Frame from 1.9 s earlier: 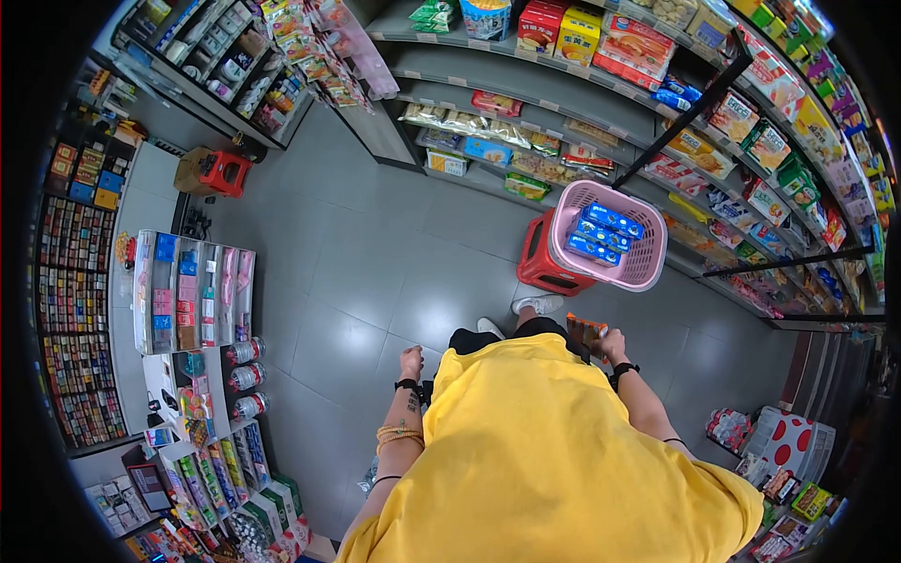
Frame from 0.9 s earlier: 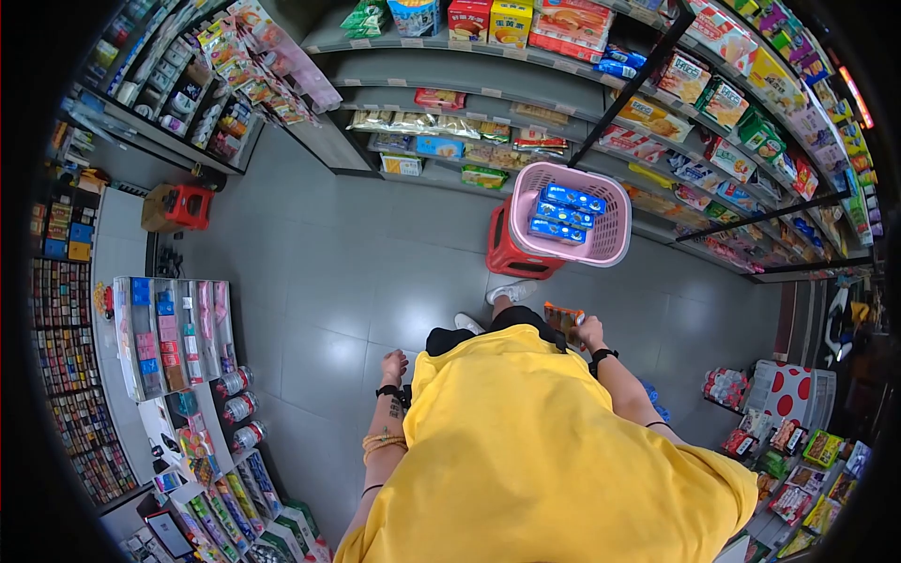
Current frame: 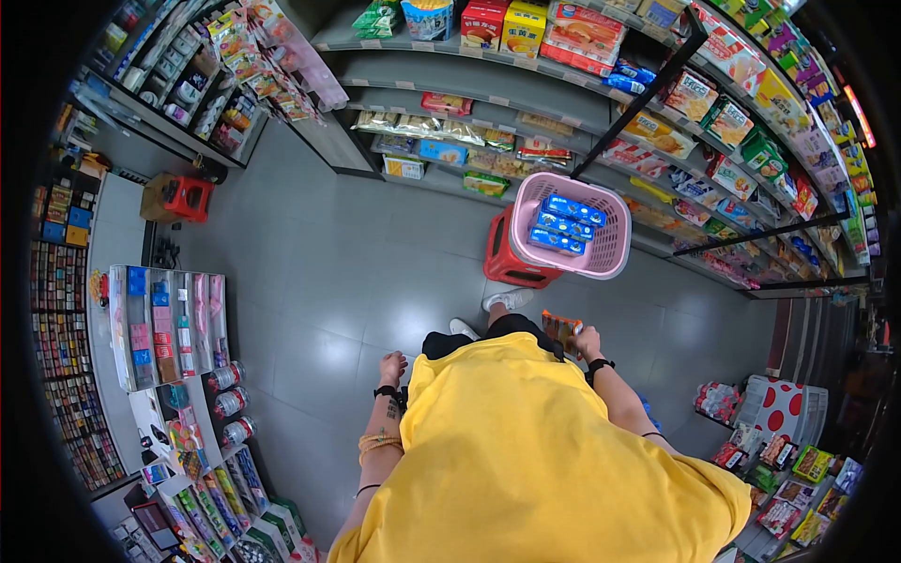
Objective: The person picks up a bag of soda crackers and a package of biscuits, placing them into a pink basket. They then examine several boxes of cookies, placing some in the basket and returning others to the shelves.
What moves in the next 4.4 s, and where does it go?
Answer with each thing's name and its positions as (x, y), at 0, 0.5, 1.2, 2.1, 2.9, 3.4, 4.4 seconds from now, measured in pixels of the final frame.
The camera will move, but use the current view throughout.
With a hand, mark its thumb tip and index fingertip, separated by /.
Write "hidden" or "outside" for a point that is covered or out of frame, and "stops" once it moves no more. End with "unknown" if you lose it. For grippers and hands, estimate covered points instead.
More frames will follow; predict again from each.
orange and white soda cracker bag: (559, 329) (556, 327) (553, 332) (554, 333) (554, 330) (555, 333) (438, 227)
left hand: (400, 352)/(400, 352) (398, 354)/(399, 355) (397, 357)/(398, 358) (397, 352)/(396, 350) (396, 346)/(396, 348) (396, 347)/(395, 347) (361, 344)/(364, 344)
right hand: (570, 340)/(578, 337) (567, 336)/(576, 333) (563, 340)/(571, 337) (565, 342)/(572, 338) (564, 340)/(571, 336) (564, 341)/(573, 337) (459, 215)/(468, 216)

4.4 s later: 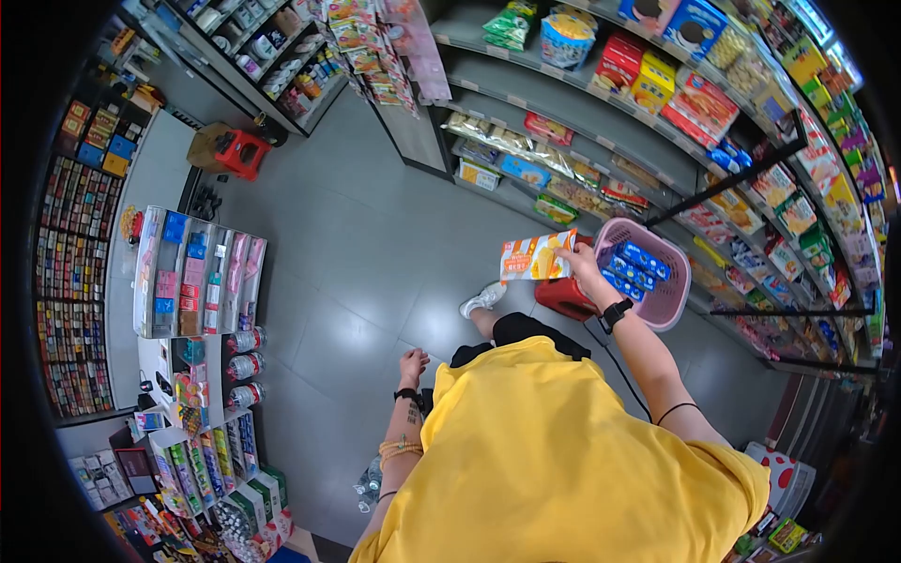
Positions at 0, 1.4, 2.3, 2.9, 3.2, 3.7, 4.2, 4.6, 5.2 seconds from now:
orange and white soda cracker bag: (536, 258) (489, 107) hidden hidden (486, 103) stops
left hand: (420, 349)/(421, 350) (370, 266)/(372, 271) (366, 203)/(369, 209) (437, 158)/(432, 173) (455, 185)/(449, 199) (441, 244)/(444, 246) (496, 233)/(493, 237) (474, 302)/(469, 311) (490, 372)/(487, 376)
right hand: (556, 250)/(563, 252) (498, 107)/(508, 104) (497, 114)/(503, 109) (517, 339)/(514, 339) (530, 339)/(531, 339) (578, 344)/(581, 342) (628, 332)/(630, 329) (657, 281)/(666, 265) (657, 274)/(664, 258)

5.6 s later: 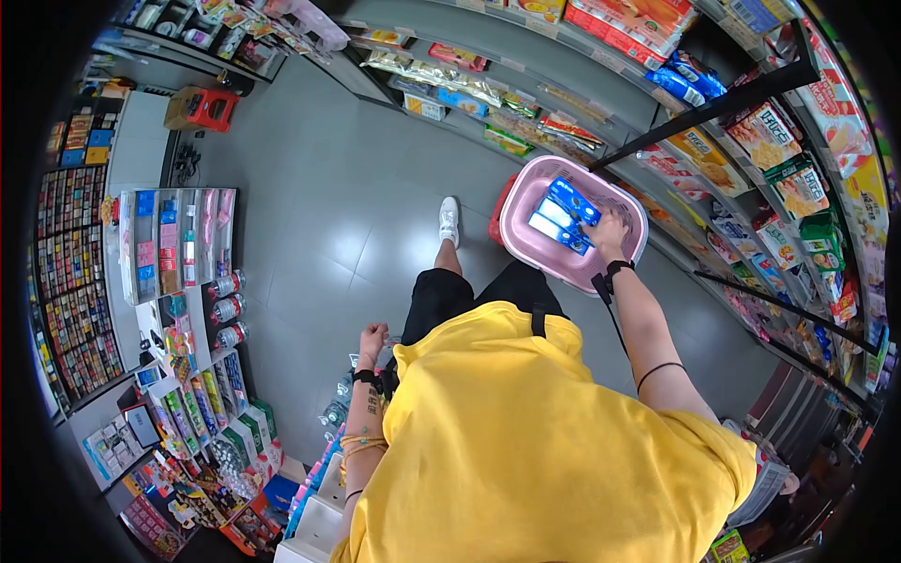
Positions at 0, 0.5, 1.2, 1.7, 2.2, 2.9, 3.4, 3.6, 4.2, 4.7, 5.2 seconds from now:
blue Oreo box: (566, 234) (470, 256) (397, 286) (392, 298) (420, 258) (466, 258) (478, 259) (477, 256) (477, 276) (479, 283) (481, 289)
green and blue Oreo box: hidden hidden hidden (570, 220) (561, 217) (492, 230) (506, 218) (505, 216) (494, 253) (479, 281) (483, 271)
left hand: (384, 324)/(385, 325) (426, 272)/(426, 238) (382, 303)/(375, 295) (376, 310)/(374, 308) (389, 262)/(378, 246) (386, 237)/(406, 234) (384, 252)/(406, 240) (382, 250)/(406, 239) (390, 259)/(416, 251) (410, 282)/(427, 268) (434, 267)/(444, 263)
right hand: (589, 228)/(603, 210) (504, 263)/(496, 241) (569, 235)/(587, 195) (569, 231)/(581, 198) (559, 221)/(563, 198) (474, 239)/(460, 231) (491, 221)/(480, 226) (492, 220)/(479, 229) (468, 266)/(458, 259) (485, 260)/(472, 257) (542, 260)/(526, 257)

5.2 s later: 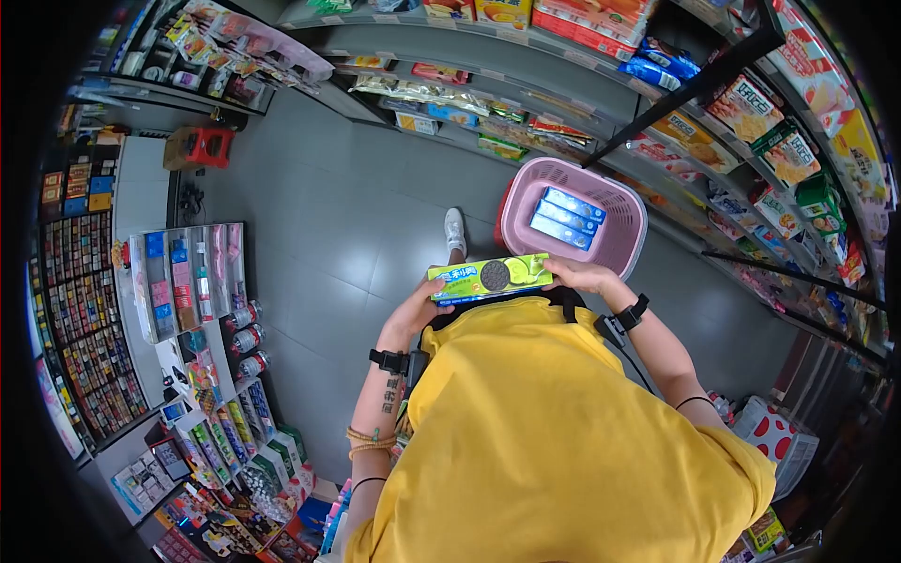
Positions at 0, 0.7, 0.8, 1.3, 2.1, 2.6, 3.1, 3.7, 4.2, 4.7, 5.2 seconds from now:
blue Oreo box: (490, 296) (537, 210) (534, 191) (484, 84) (484, 46) hidden hidden (499, 54) (499, 54) hidden hidden
green and blue Oreo box: (490, 277) (557, 265) (555, 250) (486, 123) (473, 65) (487, 57) (489, 64) (507, 64) stops
left hand: (439, 280)/(450, 274) (510, 281)/(479, 192) (508, 265)/(466, 170) (441, 127)/(436, 81) (434, 68)/(448, 37) (455, 46)/(462, 53) (462, 59)/(462, 56) (397, 205)/(391, 201) (385, 278)/(378, 276) (411, 315)/(405, 314) (431, 336)/(427, 336)
right hand: (541, 261)/(527, 259) (596, 269)/(585, 205) (597, 258)/(590, 190) (529, 136)/(546, 103) (502, 77)/(538, 54) (519, 65)/(534, 69) (520, 71)/(536, 68) (574, 244)/(582, 231) (581, 237)/(590, 221) (571, 251)/(576, 230) (561, 243)/(563, 220)

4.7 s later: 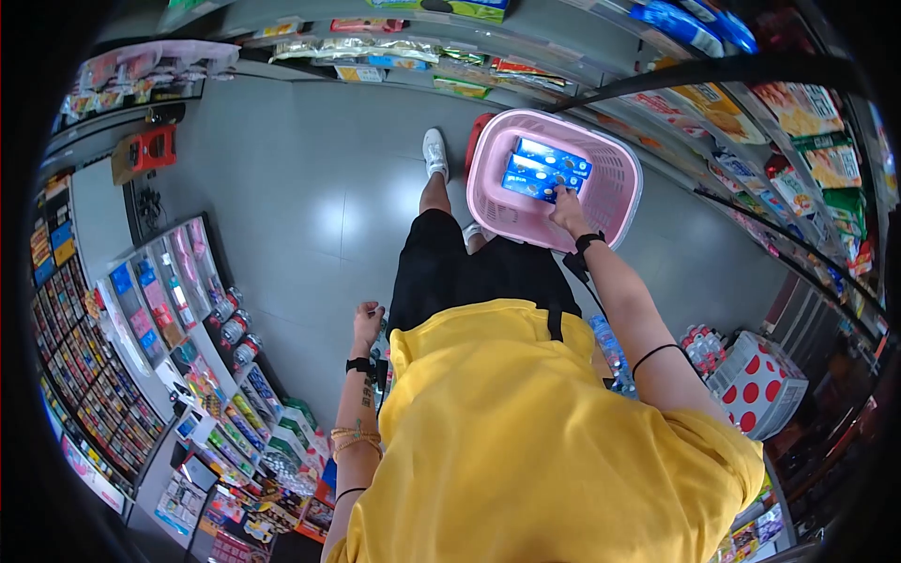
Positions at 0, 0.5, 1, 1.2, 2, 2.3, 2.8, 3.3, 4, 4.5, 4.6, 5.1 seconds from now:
pair of blue Oreo boxes: (538, 180) (529, 184) (525, 187) (519, 198) (534, 185) (533, 179) (530, 182) (529, 186) (517, 176) (501, 229) (497, 249) (474, 262)
left hand: (381, 307)/(375, 305) (408, 320)/(404, 319) (407, 315)/(404, 315) (402, 317)/(400, 316) (387, 287)/(384, 284) (390, 291)/(387, 289) (397, 302)/(394, 301) (398, 295)/(395, 293) (394, 270)/(390, 266) (435, 177)/(436, 139) (462, 198)/(465, 150) (430, 225)/(429, 188)
right hand: (553, 213)/(558, 187) (541, 206)/(541, 180) (533, 198)/(536, 191) (536, 213)/(534, 192) (538, 202)/(543, 183) (542, 196)/(544, 174) (538, 193)/(538, 175) (538, 197)/(534, 172) (530, 202)/(539, 172) (520, 256)/(494, 183) (520, 273)/(488, 199) (560, 280)/(533, 205)

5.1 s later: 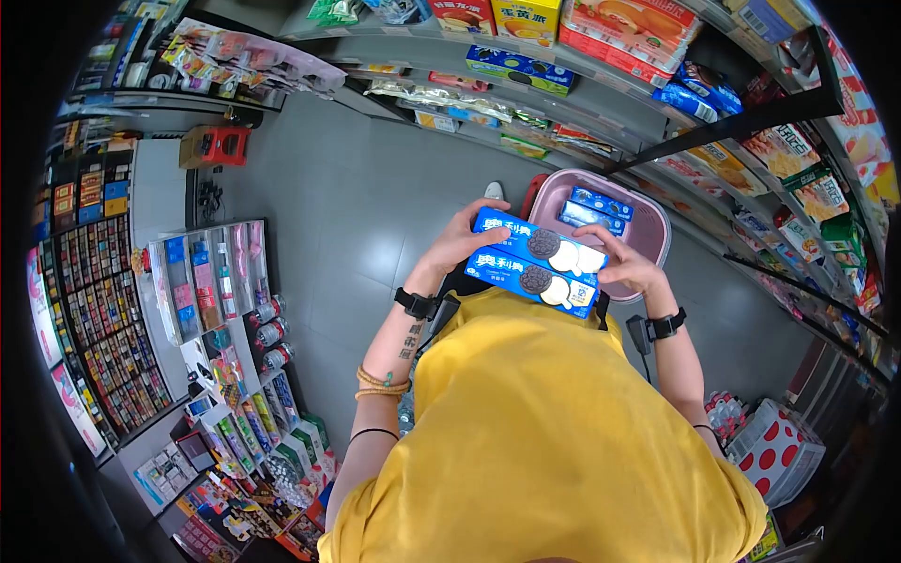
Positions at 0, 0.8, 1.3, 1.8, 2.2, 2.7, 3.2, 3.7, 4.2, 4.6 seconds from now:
pair of blue Oreo boxes: (536, 263) (528, 255) (520, 257) (516, 255) (518, 257) (541, 267) (568, 292) (541, 262) (517, 243) (508, 231)
left hand: (508, 233)/(508, 210) (466, 231)/(479, 212) (462, 251)/(469, 230) (461, 250)/(467, 233) (461, 252)/(467, 237) (490, 258)/(492, 240) (525, 279)/(536, 242) (501, 245)/(510, 218) (480, 249)/(514, 214) (476, 247)/(511, 215)
right hand: (596, 281)/(580, 230) (581, 269)/(576, 229) (574, 265)/(566, 228) (570, 264)/(563, 224) (574, 263)/(569, 229) (593, 282)/(596, 246) (616, 312)/(625, 279) (589, 287)/(600, 249) (568, 278)/(584, 228) (586, 253)/(615, 198)

